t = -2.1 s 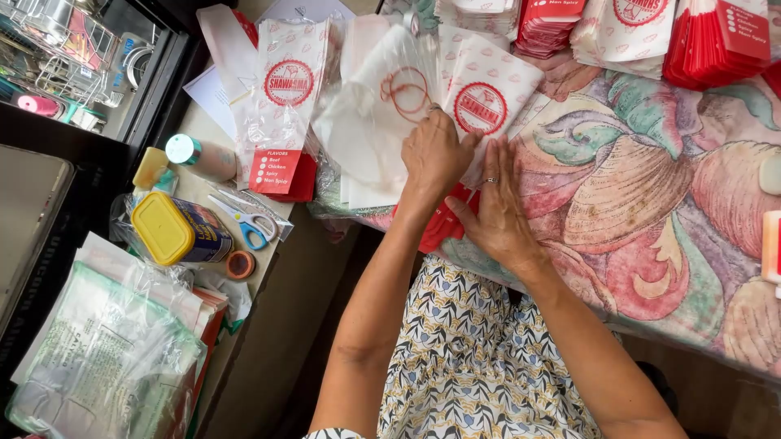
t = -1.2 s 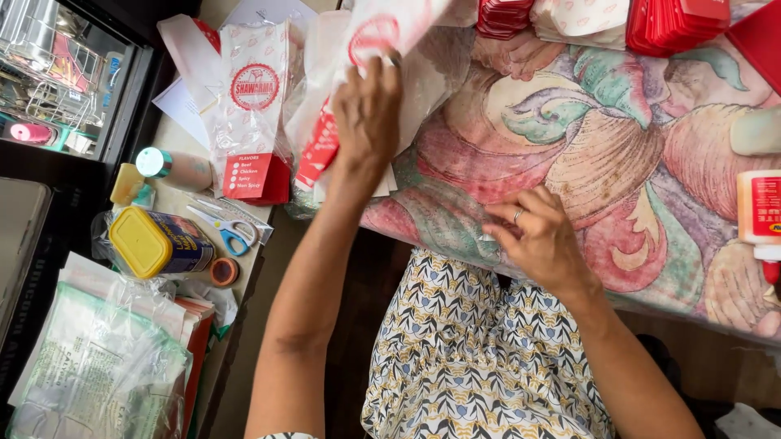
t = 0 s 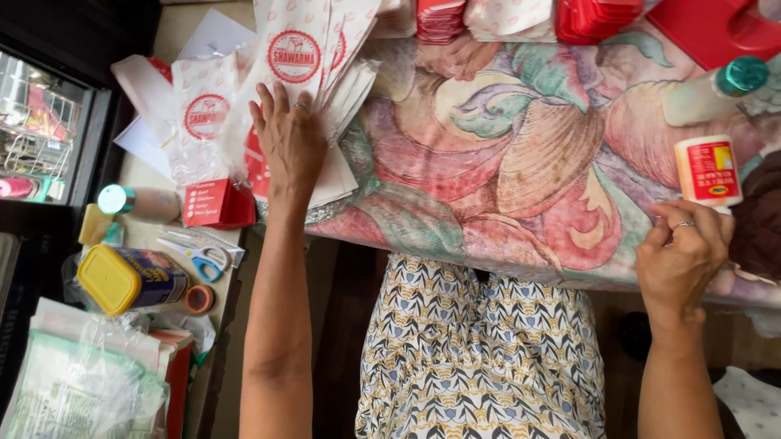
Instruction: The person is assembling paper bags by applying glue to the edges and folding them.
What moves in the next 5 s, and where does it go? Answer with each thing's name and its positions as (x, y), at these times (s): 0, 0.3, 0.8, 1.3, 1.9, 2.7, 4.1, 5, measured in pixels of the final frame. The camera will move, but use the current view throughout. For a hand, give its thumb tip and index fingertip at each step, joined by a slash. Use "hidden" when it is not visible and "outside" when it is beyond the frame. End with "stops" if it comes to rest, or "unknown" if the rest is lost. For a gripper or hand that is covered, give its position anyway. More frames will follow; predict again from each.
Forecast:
red and white shawarma paper bag: (290, 80) (427, 112) (477, 133) (520, 152) (527, 151) (531, 154) (623, 162) (623, 158)
red and white shawarma paper bag: hidden (298, 99) (298, 99) (298, 99) (298, 99) (298, 99) (564, 159) (563, 154)
left hand: (302, 114)/(305, 97) (422, 170)/(434, 133) (440, 220)/(451, 208) (497, 252)/(501, 244) (507, 246)/(504, 245) (495, 242)/(506, 242) (526, 241)/(562, 210) (542, 260)/(542, 252)
right hand: (672, 226)/(651, 209) (654, 212)/(654, 201) (468, 232)/(464, 222) (508, 253)/(512, 250) (517, 245)/(522, 248) (522, 246)/(526, 242) (620, 256)/(601, 233) (561, 254)/(560, 249)

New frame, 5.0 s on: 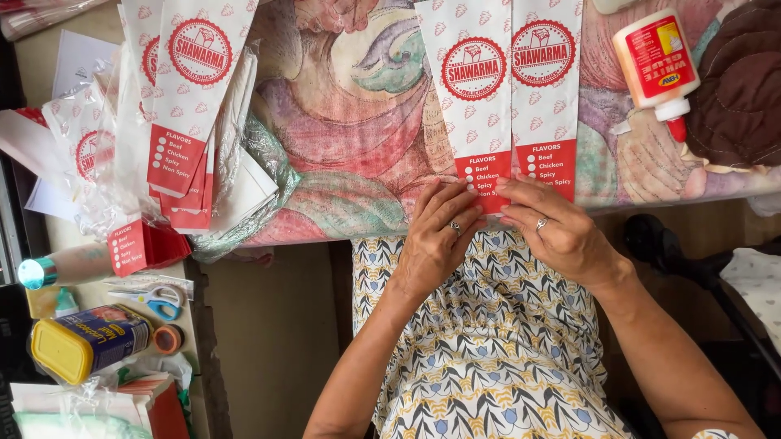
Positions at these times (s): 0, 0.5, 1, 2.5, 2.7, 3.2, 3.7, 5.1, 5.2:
red and white shawarma paper bag: (544, 80) (544, 80) (544, 80) (533, 86) (541, 81) (556, 78) stops
red and white shawarma paper bag: (193, 80) (193, 80) (193, 80) (193, 80) (227, 89) (422, 105) (427, 105) (421, 106) (421, 108)
left hand: (486, 219)/(484, 211) (489, 213)/(482, 210) (494, 212)/(482, 208) (246, 143)/(197, 121) (279, 150)/(244, 137) (445, 184)/(451, 152) (443, 208)/(443, 201) (406, 212)/(415, 199) (317, 187)/(327, 185)
right hand: (500, 212)/(499, 206) (496, 207)/(500, 206) (497, 204)/(498, 201) (500, 208)/(480, 193) (505, 210)/(477, 194) (548, 189)/(539, 161) (513, 202)/(508, 185) (449, 215)/(444, 197) (448, 217)/(444, 199)

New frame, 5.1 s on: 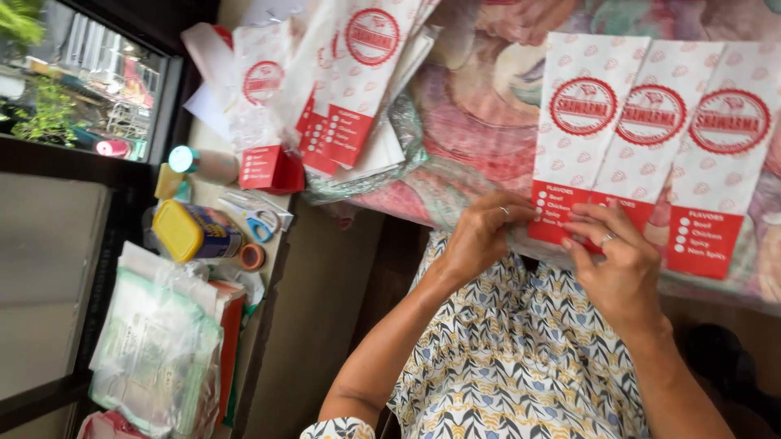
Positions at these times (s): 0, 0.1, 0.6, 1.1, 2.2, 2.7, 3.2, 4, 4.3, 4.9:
red and white shawarma paper bag: (364, 63) (364, 63) (471, 105) (526, 113) (527, 124) stops
red and white shawarma paper bag: hidden hidden (359, 81) (359, 81) (359, 81) (359, 81) (359, 81) (360, 82) (423, 98) (475, 110)
left hand: (518, 224)/(537, 214) (448, 172)/(461, 173) (433, 161)/(434, 129) (519, 190)/(527, 171) (498, 221)/(498, 217) (504, 222)/(499, 217) (504, 221)/(497, 217) (338, 161)/(344, 117) (426, 169)/(430, 141) (467, 189)/(470, 171)
right hand: (562, 241)/(568, 222) (561, 243)/(566, 224) (561, 241)/(560, 223) (561, 238)/(556, 220) (509, 225)/(513, 223) (509, 222)/(516, 221) (508, 222)/(516, 214) (511, 226)/(505, 208) (515, 226)/(506, 210) (514, 223)/(501, 204)

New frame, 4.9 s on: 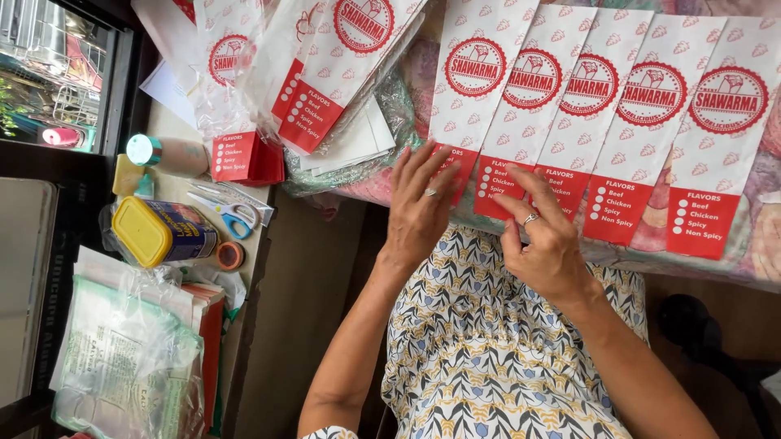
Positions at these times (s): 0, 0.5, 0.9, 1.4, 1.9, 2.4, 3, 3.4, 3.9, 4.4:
left hand: (460, 181)/(464, 163) (430, 209)/(433, 201) (434, 196)/(432, 186) (425, 194)/(441, 186) (569, 221)/(587, 209) (700, 241)/(699, 234) (710, 262)/(709, 230) (666, 270)/(696, 229) (666, 270)/(693, 230) (695, 265)/(696, 233)
right hand: (510, 216)/(496, 196) (438, 212)/(443, 205) (445, 201)/(453, 202) (457, 207)/(448, 199) outside outside outside (780, 291)/outside outside outside

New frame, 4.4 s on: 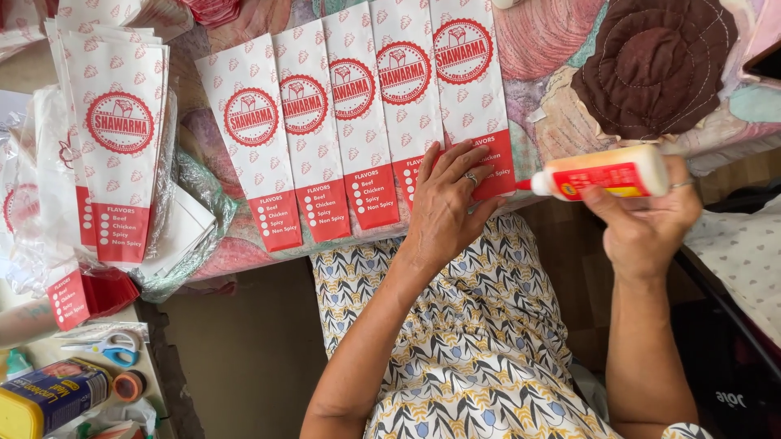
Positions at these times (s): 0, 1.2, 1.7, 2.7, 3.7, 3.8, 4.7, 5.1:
white glue bottle with red nozzle: (600, 176) (594, 181) (594, 182) (528, 186) (532, 193) (541, 193) (564, 188) (457, 197)
left hand: (505, 198)/(493, 170) (466, 176)/(492, 170) (471, 171)/(493, 168) (435, 203)/(420, 202) (439, 213)/(423, 198) (439, 212)/(423, 196) (392, 197)/(398, 193) (368, 220)/(368, 208)
right hand: (587, 184)/(629, 169) (580, 190)/(623, 172) (584, 190)/(626, 166) (526, 196)/(558, 173) (527, 202)/(564, 189) (535, 205)/(598, 150) (565, 197)/(592, 168) (456, 207)/(484, 181)

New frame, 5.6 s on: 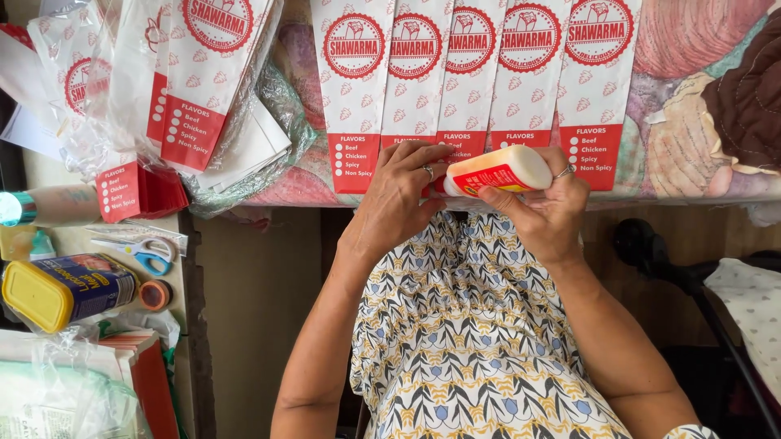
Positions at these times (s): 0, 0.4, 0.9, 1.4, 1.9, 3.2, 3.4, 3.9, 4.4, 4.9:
white glue bottle with red nozzle: (497, 172) (554, 176) (517, 174) (550, 167) (487, 163) (499, 169) (493, 172) (493, 165) (464, 173) (457, 173)
left hand: (446, 207)/(450, 173) (454, 188)/(453, 171) (433, 173)/(453, 171) (402, 167)/(400, 165) (393, 182)/(395, 179) (407, 199)/(400, 174) (408, 193)/(399, 175) (402, 192)/(400, 175) (385, 185)/(400, 174) (376, 180)/(400, 177)
right hand: (487, 188)/(515, 161) (543, 192)/(579, 168) (505, 190)/(536, 165) (542, 179)/(580, 157) (477, 176)/(508, 149) (488, 184)/(523, 156) (482, 186)/(517, 156) (484, 181)/(518, 153) (455, 188)/(481, 161) (447, 187)/(474, 163)

